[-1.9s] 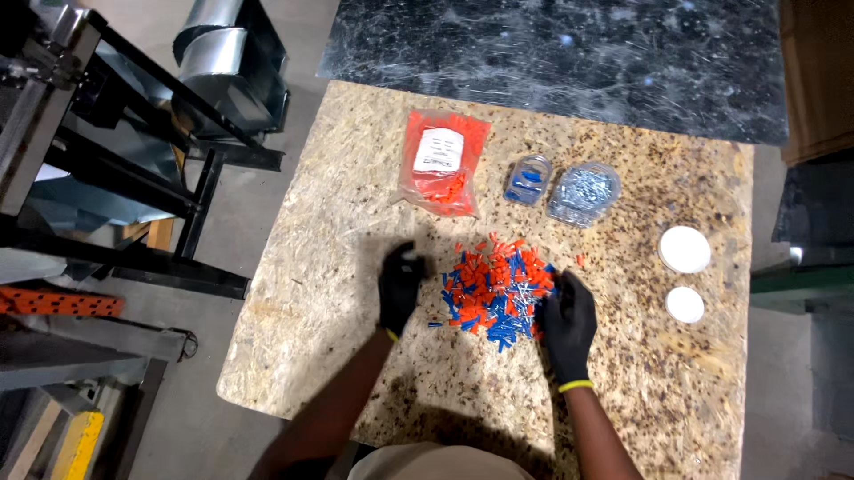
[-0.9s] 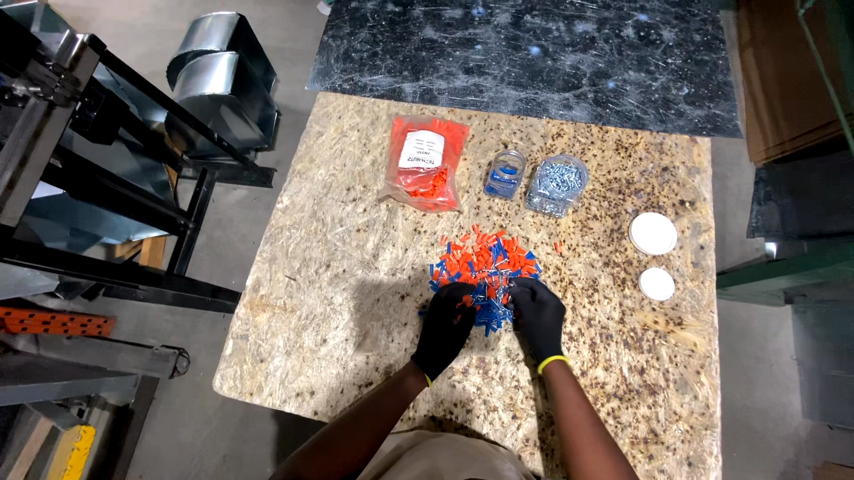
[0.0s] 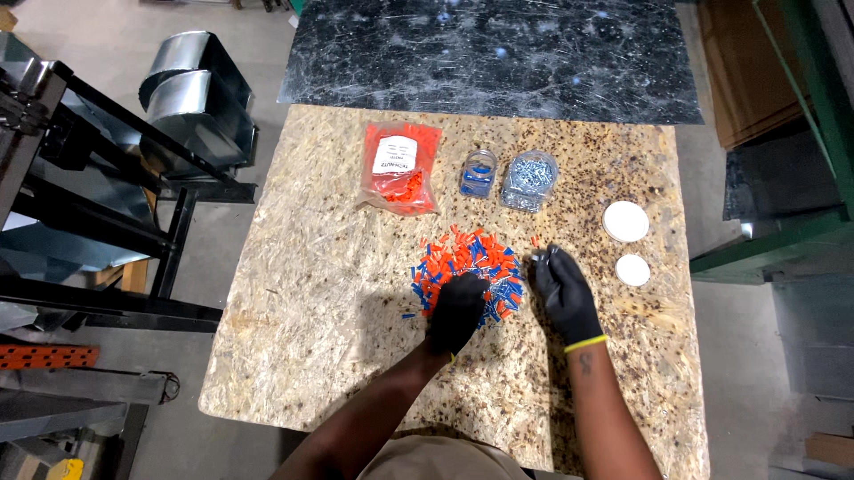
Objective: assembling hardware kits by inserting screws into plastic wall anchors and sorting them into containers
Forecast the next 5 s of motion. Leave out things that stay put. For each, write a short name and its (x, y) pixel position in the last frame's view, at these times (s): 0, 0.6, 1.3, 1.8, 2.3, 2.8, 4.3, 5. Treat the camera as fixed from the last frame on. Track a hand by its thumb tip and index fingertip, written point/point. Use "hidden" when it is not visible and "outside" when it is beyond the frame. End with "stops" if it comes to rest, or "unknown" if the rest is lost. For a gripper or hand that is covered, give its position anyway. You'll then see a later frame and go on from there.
pinch of silver screws: (542, 256) (553, 163) (551, 166) hidden hidden hidden hidden hidden
pinch of silver screws: hidden hidden (477, 292) (481, 272) (538, 196) hidden hidden hidden
left hand: (485, 294)/(488, 276) (490, 292)/(486, 275) (478, 296)/(478, 285) (475, 277)/(471, 263) (480, 280)/(476, 269) (475, 287)/(476, 272) (435, 269)/(441, 258) (454, 305)/(454, 286)
right hand: (552, 258)/(546, 244) (557, 164)/(560, 153) (561, 159)/(557, 151) (493, 267)/(485, 266) (536, 201)/(537, 199) (514, 195)/(553, 142) (524, 199)/(557, 154) (476, 319)/(483, 299)

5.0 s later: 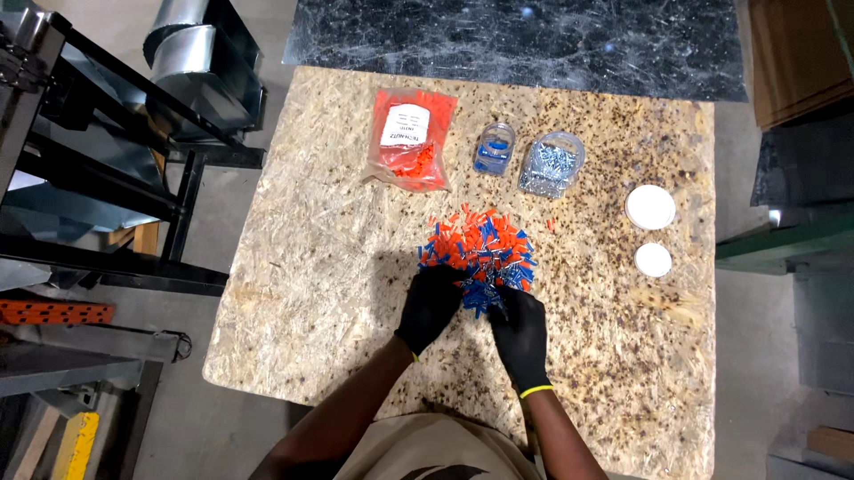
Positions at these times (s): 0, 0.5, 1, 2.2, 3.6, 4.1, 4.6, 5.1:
bunch of blue wall anchors: hidden hidden (487, 297) (512, 138) hidden hidden hidden hidden
bunch of blue wall anchors: hidden hidden (460, 302) hidden (504, 131) hidden hidden hidden
bunch of blue wall anchors: hidden hidden hidden hidden (474, 312) (504, 270) (509, 140) hidden
left hand: (464, 289)/(464, 270) (453, 295)/(452, 278) (438, 295)/(450, 285) (471, 306)/(478, 301) (503, 138)/(508, 132) (480, 142)/(481, 129) (437, 255)/(443, 246) (418, 282)/(426, 271)
right hand: (485, 305)/(494, 286) (463, 309)/(468, 297) (492, 298)/(493, 290) (514, 135)/(515, 127) (474, 332)/(467, 316) (516, 263)/(507, 266) (513, 136)/(514, 134) (467, 288)/(463, 289)

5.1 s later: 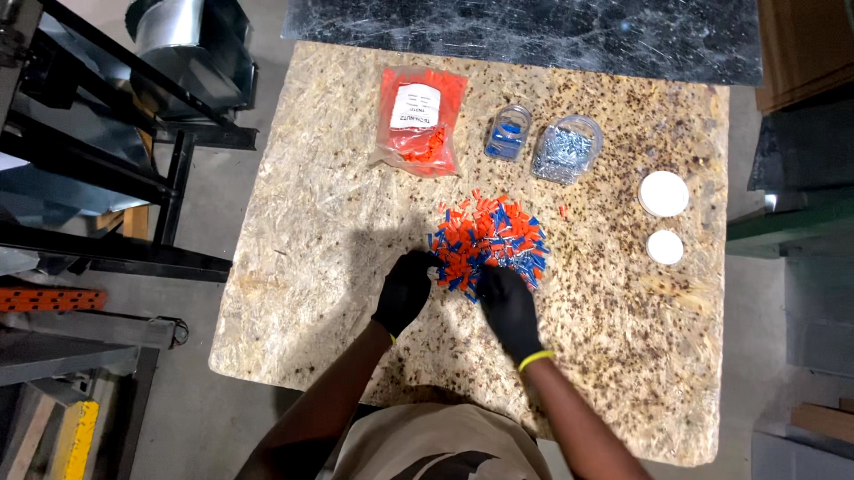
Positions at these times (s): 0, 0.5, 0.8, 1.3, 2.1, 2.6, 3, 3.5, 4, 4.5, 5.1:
bunch of blue wall anchors: hidden hidden hidden hidden hidden hidden (492, 309) (538, 180) (531, 106) hidden hidden
left hand: (429, 269)/(437, 257) (435, 277)/(437, 271) (429, 275)/(425, 275) (425, 294)/(422, 292) (446, 281)/(443, 275) (442, 286)/(448, 271) (444, 283)/(444, 275) (444, 286)/(449, 276) (449, 281)/(457, 266) (447, 284)/(449, 273) (436, 271)/(431, 280)
right hand: (483, 275)/(477, 276) (468, 304)/(471, 287) (470, 304)/(472, 291) (468, 311)/(474, 292) (474, 325)/(470, 308) (476, 335)/(468, 322) (496, 305)/(495, 298) (545, 179)/(545, 173) (531, 113)/(533, 105) (543, 152)/(539, 147) (453, 273)/(441, 267)

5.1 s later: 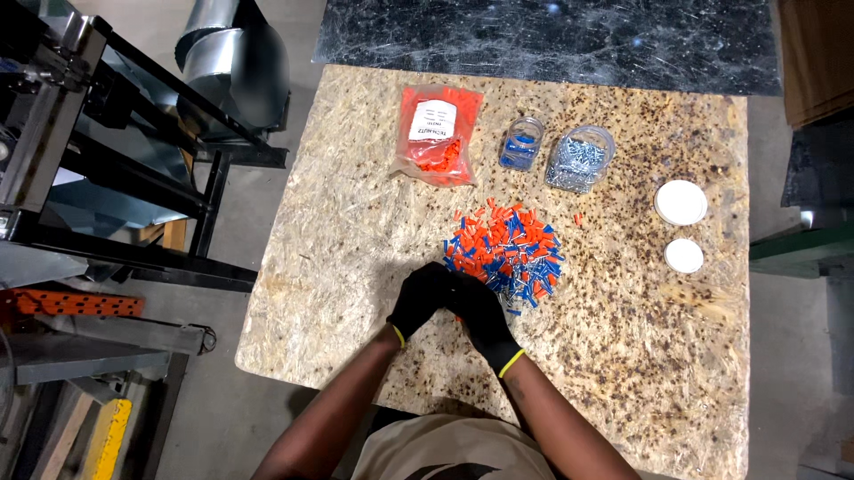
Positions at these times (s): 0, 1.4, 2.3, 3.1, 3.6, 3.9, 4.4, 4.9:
bunch of orange wall anchors: hidden hidden hidden (464, 284) (514, 319) (497, 308) (461, 281) (474, 219)
left hand: (451, 275)/(447, 284) (455, 296)/(464, 284) (473, 318)/(474, 303) (471, 280)/(473, 271) (481, 284)/(485, 269) (472, 277)/(471, 265) (462, 276)/(464, 259) (425, 177)/(431, 162)
right hand: (468, 277)/(456, 271) (582, 108)/(550, 118) (480, 296)/(476, 289) (475, 321)/(472, 298) (516, 304)/(505, 292) (500, 291)/(487, 281) (474, 259)/(459, 268) (490, 201)/(467, 199)

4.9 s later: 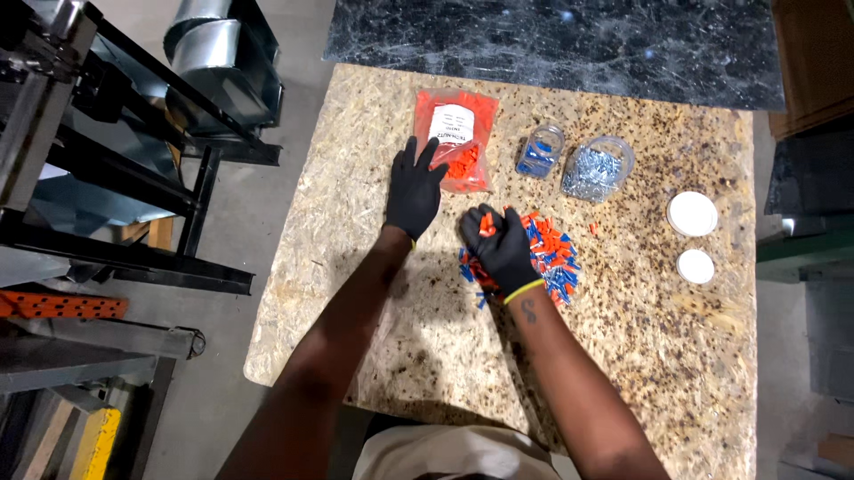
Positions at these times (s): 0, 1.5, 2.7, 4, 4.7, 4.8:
bunch of blue wall anchors: hidden hidden (486, 321) (510, 333) (515, 325) (524, 314)
left hand: (440, 182)/(447, 168) (475, 287)/(475, 268) (452, 292)/(455, 280) (490, 297)/(488, 297) (514, 313)/(512, 303) (502, 303)/(504, 294)
right hand: (504, 208)/(480, 204) (506, 320)/(501, 309) (505, 314)/(487, 306) (527, 326)/(509, 315) (532, 313)/(515, 305) (543, 301)/(524, 292)

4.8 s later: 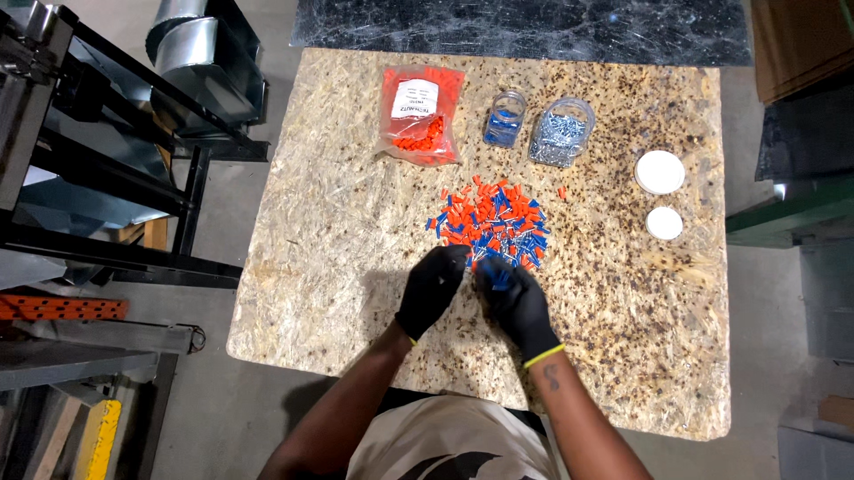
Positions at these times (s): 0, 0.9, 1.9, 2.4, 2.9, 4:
bunch of blue wall anchors: (496, 277) (533, 89) hidden hidden hidden hidden
left hand: (468, 263)/(469, 254) (445, 279)/(451, 267) (459, 254)/(456, 237) (455, 252)/(457, 230) (468, 252)/(470, 235) (472, 244)/(473, 237)
right hand: (514, 264)/(496, 256) (577, 60)/(535, 63) (503, 216)/(497, 228) (484, 294)/(471, 288) (500, 280)/(479, 272) (515, 284)/(484, 279)

